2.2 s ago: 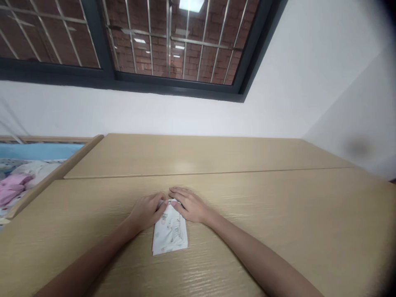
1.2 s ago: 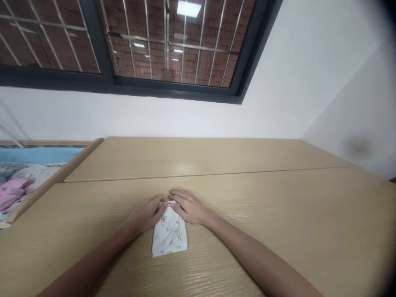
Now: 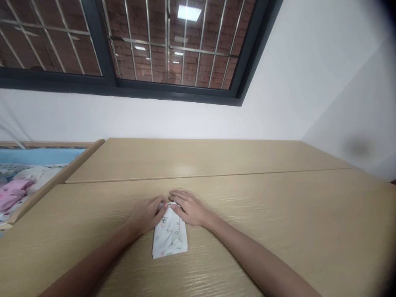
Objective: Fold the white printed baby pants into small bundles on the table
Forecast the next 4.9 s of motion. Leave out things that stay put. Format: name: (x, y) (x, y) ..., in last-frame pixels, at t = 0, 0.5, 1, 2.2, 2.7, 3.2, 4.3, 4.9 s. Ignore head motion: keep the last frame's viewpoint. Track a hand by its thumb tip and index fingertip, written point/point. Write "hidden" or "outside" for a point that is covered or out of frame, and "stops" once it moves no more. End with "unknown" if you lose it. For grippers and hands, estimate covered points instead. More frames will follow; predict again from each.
white printed baby pants: (170, 233) (170, 233) (170, 233) (170, 233) (171, 232) (171, 231) (162, 225) (160, 223)
left hand: (166, 205)/(164, 207) (166, 205)/(165, 206) (166, 204)/(164, 207) (166, 205)/(164, 207) (166, 205)/(164, 207) (166, 203)/(165, 207) (163, 199)/(163, 201) (151, 195)/(155, 198)

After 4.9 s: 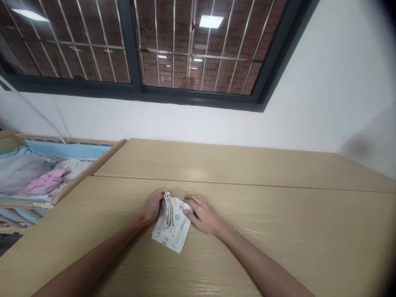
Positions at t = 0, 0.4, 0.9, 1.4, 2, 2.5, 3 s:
left hand: (166, 196)/(169, 199) (173, 201)/(176, 200) (164, 191)/(166, 197) (164, 191)/(161, 198) (160, 185)/(156, 198) stops

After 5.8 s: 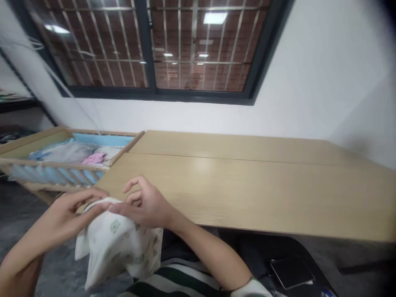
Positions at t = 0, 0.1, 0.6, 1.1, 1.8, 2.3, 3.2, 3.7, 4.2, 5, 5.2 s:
white printed baby pants: (119, 241) (114, 241) (52, 235) (49, 243) (82, 238) (101, 240) outside (56, 262) (179, 164) (186, 163) (185, 166)
left hand: (107, 204)/(105, 204) (104, 201)/(103, 200) outside outside outside (105, 249)/(87, 227) unknown
right hand: (106, 220)/(119, 193) (111, 232)/(123, 211) (91, 236)/(115, 223) (99, 231)/(122, 218) (85, 211)/(93, 220) (84, 219)/(93, 219) (33, 270)/(20, 272) (106, 216)/(94, 223) (201, 135)/(207, 135) (215, 174)/(213, 168) (218, 184)/(214, 177)

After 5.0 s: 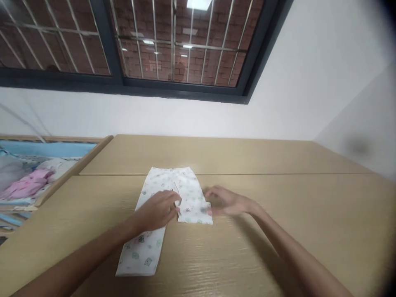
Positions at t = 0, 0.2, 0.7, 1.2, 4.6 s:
white printed baby pants: (166, 194) (165, 198) (166, 198) (168, 208) (157, 262)
left hand: (177, 207)/(181, 202) (187, 219)/(191, 205) (190, 203)/(190, 195) (225, 274)/(210, 260) outside
right hand: (209, 211)/(205, 198) (214, 228)/(208, 212) (206, 223)/(205, 224) (197, 176)/(200, 182) outside

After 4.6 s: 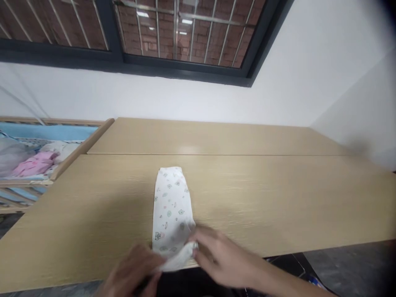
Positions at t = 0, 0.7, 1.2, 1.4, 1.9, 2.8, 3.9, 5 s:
white printed baby pants: (173, 216) (173, 183) (172, 190) (173, 187) (174, 175) stops
left hand: (154, 266)/(166, 261) (181, 231)/(178, 222) (165, 216)/(170, 210) (159, 208)/(163, 205) (164, 174)/(159, 165) (172, 185)/(167, 167) stops
right hand: (195, 253)/(180, 248) (161, 223)/(146, 209) (175, 173)/(168, 162) (180, 199)/(174, 180) (184, 171)/(185, 165) (180, 181)/(181, 163) (185, 183)/(179, 168) (185, 183)/(179, 169)

